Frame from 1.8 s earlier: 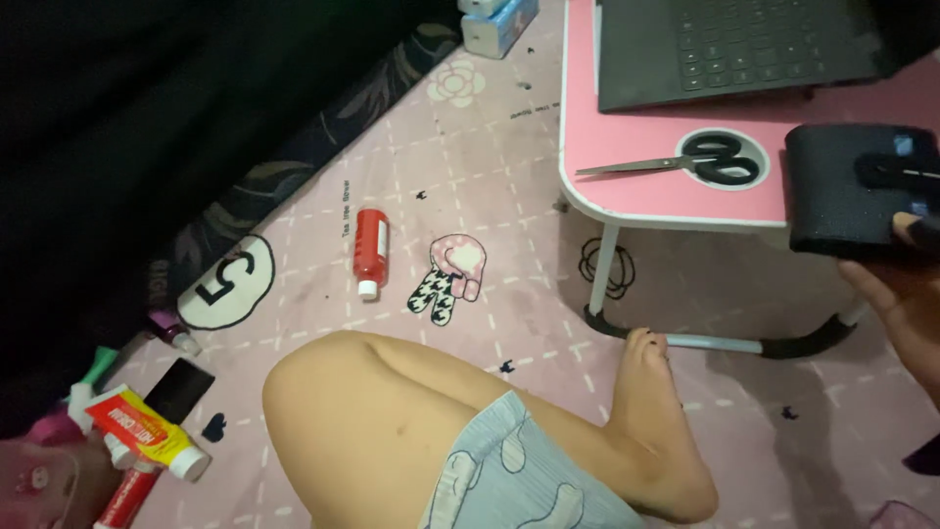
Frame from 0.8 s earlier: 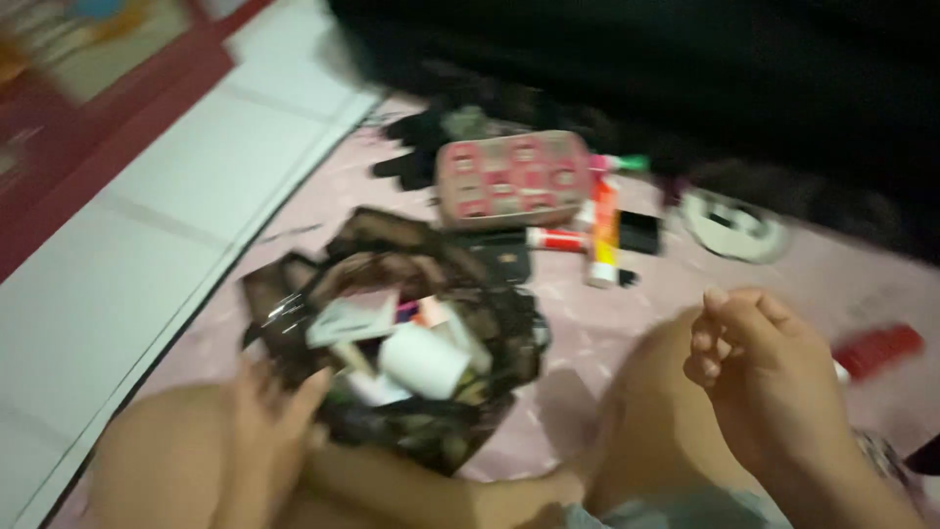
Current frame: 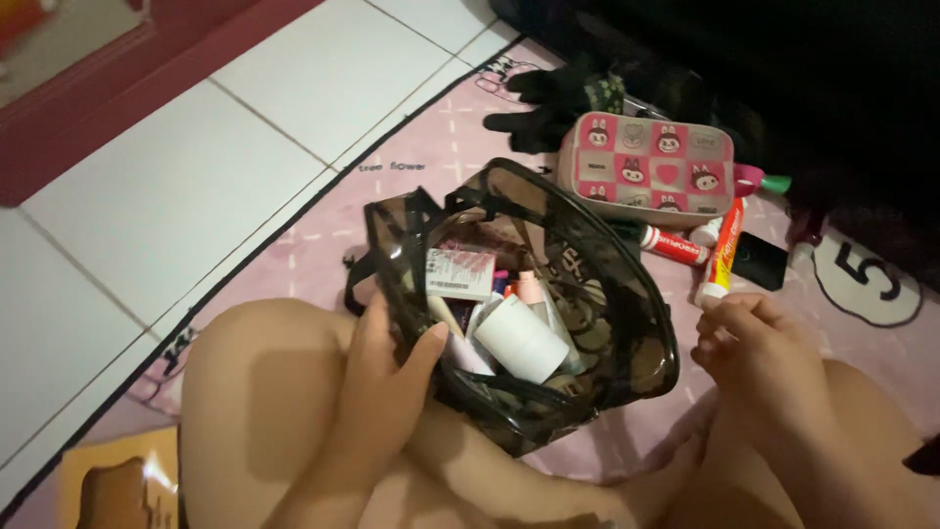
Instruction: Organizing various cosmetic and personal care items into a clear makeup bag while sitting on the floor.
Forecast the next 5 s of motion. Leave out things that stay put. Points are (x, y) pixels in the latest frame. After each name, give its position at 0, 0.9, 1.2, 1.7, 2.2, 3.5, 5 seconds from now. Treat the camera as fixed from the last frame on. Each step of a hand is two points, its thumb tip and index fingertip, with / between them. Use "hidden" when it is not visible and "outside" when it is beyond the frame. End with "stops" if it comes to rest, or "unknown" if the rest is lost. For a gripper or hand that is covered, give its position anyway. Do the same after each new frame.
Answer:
translucent dark makeup bag: (514, 309) (475, 331) (481, 328) (484, 317) (501, 315) (500, 322) (490, 318)
yellow and red cream tube: (723, 253) (722, 275) (719, 276) (756, 313) (706, 249) (480, 328) (481, 324)
left hand: (440, 331)/(415, 279) (410, 321)/(396, 282) (419, 317)/(404, 276) (422, 313)/(414, 277) (424, 332)/(408, 293) (442, 332)/(419, 302) (435, 297)/(421, 271)
right hand: (713, 305)/(722, 312) (712, 304)/(734, 308) (711, 301)/(727, 303) (773, 336)/(756, 331) (760, 321)/(728, 293) (548, 383)/(546, 383) (753, 251)/(749, 243)

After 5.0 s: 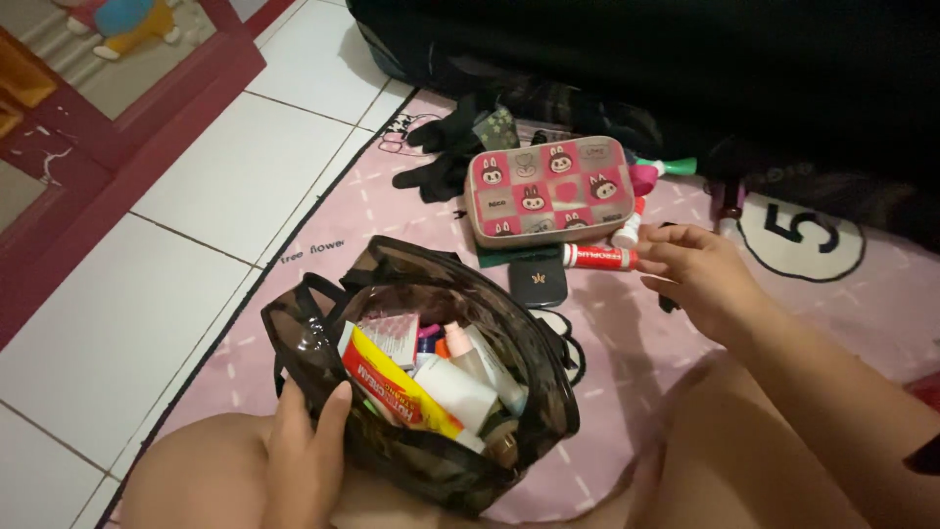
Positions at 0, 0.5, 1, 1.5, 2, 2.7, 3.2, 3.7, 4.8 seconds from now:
translucent dark makeup bag: (423, 378) (407, 385) (413, 392) (420, 385) (414, 377) (392, 354) (391, 356) (385, 355) (398, 337)
pink checkered cartoon pouch: (549, 191) (549, 191) (558, 183) (551, 198) (581, 249) outside outside outside outside
left hand: (341, 387)/(326, 360) (323, 398)/(310, 365) (327, 408)/(306, 371) (336, 393)/(320, 362) (332, 388)/(324, 358) (331, 373)/(324, 347) (323, 377)/(324, 354) (318, 378)/(310, 355) outside
right hand: (650, 246)/(648, 236) (628, 214)/(639, 205) (618, 190)/(636, 194) (611, 207)/(602, 215) (658, 262)/(640, 258) outside outside outside outside

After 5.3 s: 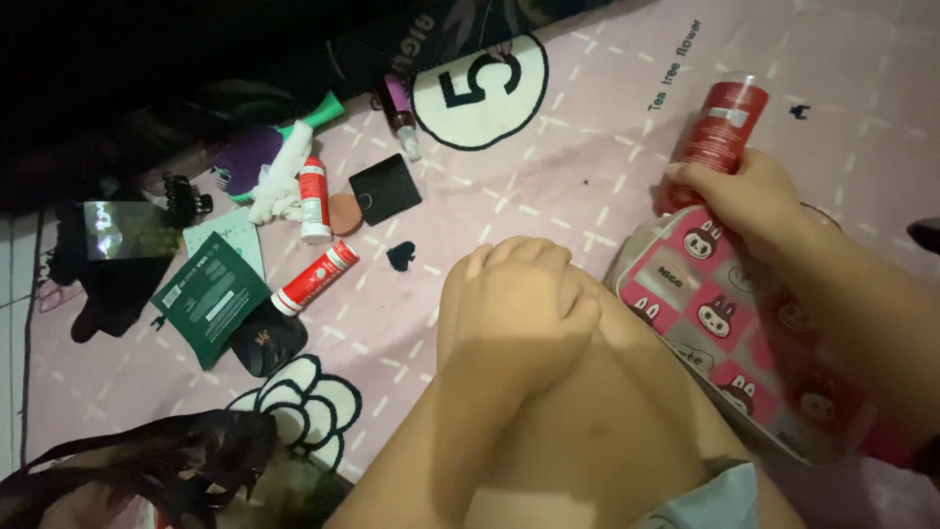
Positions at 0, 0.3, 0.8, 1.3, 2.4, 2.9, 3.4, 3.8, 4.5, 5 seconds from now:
translucent dark makeup bag: (169, 482) (169, 482) (169, 482) (241, 463) (265, 446) (264, 445) (259, 451) (270, 442) (266, 429) (266, 446)
red bottle with white cap: (717, 140) (729, 40) (152, 270) outside outside outside outside outside (98, 514) (155, 494)
left hand: (578, 294)/(559, 279) (495, 354)/(470, 283) outside outside outside outside outside outside outside outside
right hand: (675, 174)/(686, 172) (665, 104)/(711, 53) (178, 297)/(222, 235) outside outside outside outside outside outside outside

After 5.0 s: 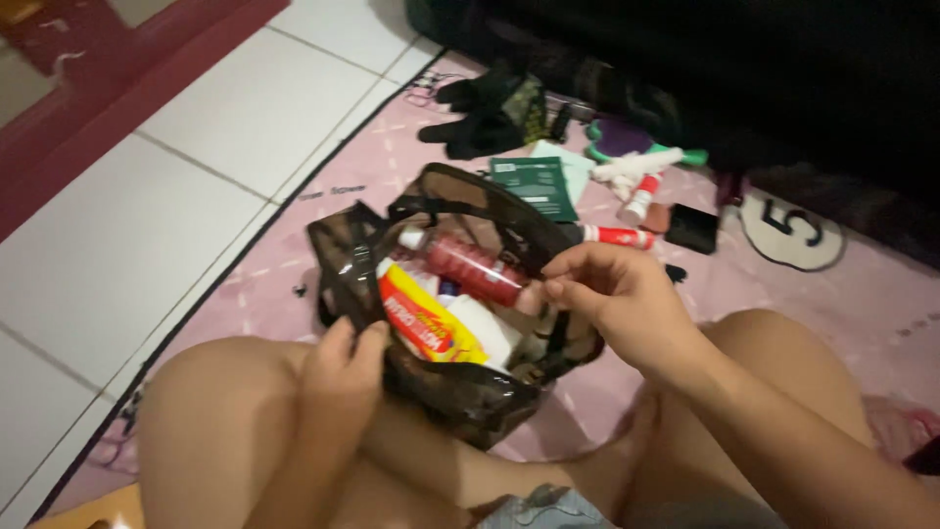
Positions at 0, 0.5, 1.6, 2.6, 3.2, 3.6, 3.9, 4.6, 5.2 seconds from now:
translucent dark makeup bag: (455, 306) (441, 304) (431, 322) (420, 339) (443, 331) (453, 329) (453, 328) (452, 308) (459, 320)
black compact with gold logo: hidden (561, 244) (561, 244) (561, 244) (546, 245) (545, 244) (550, 243) (658, 276) (629, 254)
left hand: (378, 327)/(380, 324) (366, 321)/(380, 327) (366, 335)/(363, 328) (339, 349)/(345, 340) (358, 337)/(369, 339) (369, 333)/(379, 332) (368, 332)/(377, 333) (370, 323)/(379, 343) (375, 335)/(375, 358)
right hand: (553, 288)/(545, 280) (692, 306)/(681, 316) (687, 226)/(682, 238) (574, 276)/(578, 223) (570, 285)/(572, 241) (549, 278)/(560, 217) (558, 271)/(564, 237) (674, 291)/(692, 286) (649, 286)/(644, 262)

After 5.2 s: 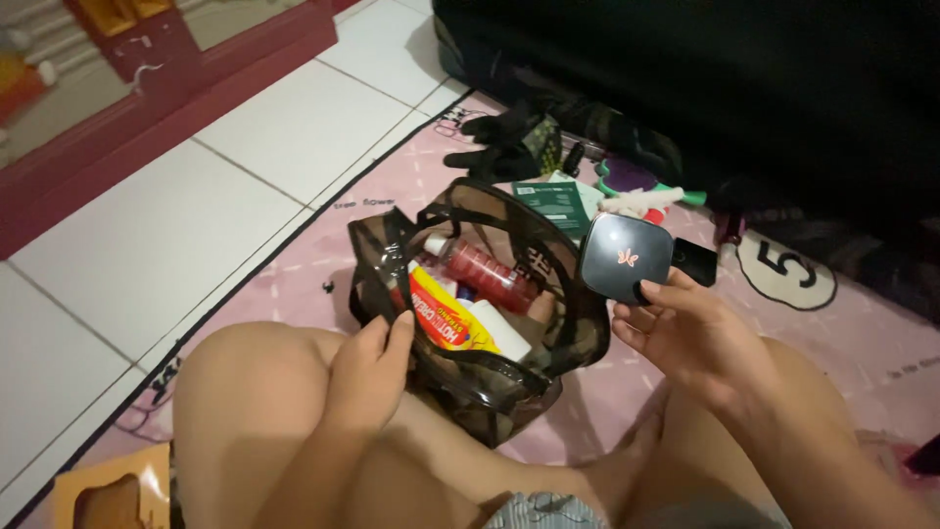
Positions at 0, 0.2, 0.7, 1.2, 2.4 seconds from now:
translucent dark makeup bag: (477, 312) (467, 316) (452, 319) (467, 301) (474, 313)
black compact with gold logo: (627, 259) (590, 256) (486, 268) (460, 295) (442, 295)
right hand: (643, 285)/(640, 268) (606, 285)/(598, 260) (518, 276)/(513, 264) (489, 288)/(487, 294) (549, 337)/(554, 349)

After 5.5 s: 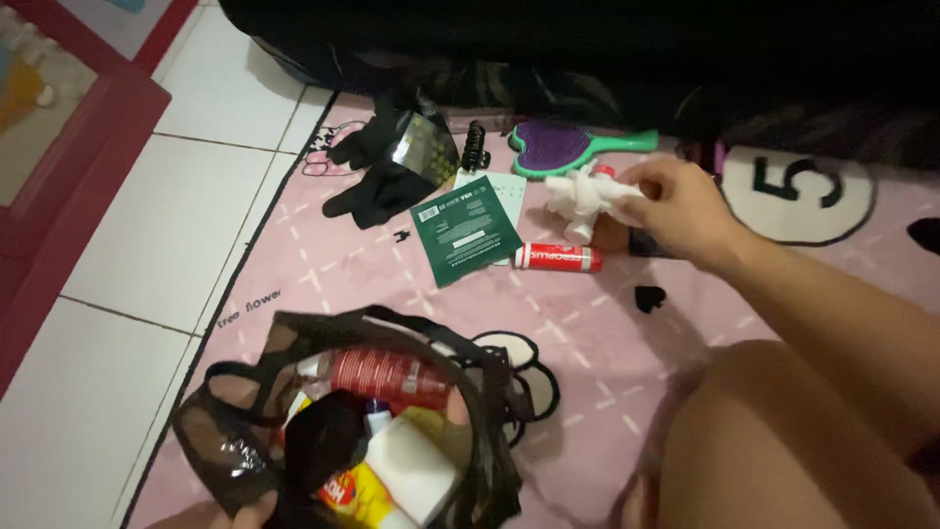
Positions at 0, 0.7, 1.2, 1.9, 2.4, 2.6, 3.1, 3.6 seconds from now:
translucent dark makeup bag: (352, 429) (349, 446) (348, 467) (317, 496) (292, 512) (295, 513) (297, 513) (313, 501)
knotted white cloth: (590, 198) (503, 352) (413, 460) (303, 486) (295, 450) (291, 456) (296, 461) (276, 486)
left hand: (265, 494)/(272, 461) (255, 504)/(281, 485) (259, 528)/(289, 525) outside outside outside outside outside
right hand: (619, 206)/(621, 186) (553, 374)/(541, 358) (461, 461)/(460, 455) (344, 474)/(347, 461) (336, 436)/(342, 427) (337, 441)/(346, 435) (346, 456)/(343, 458) (341, 471)/(345, 470)

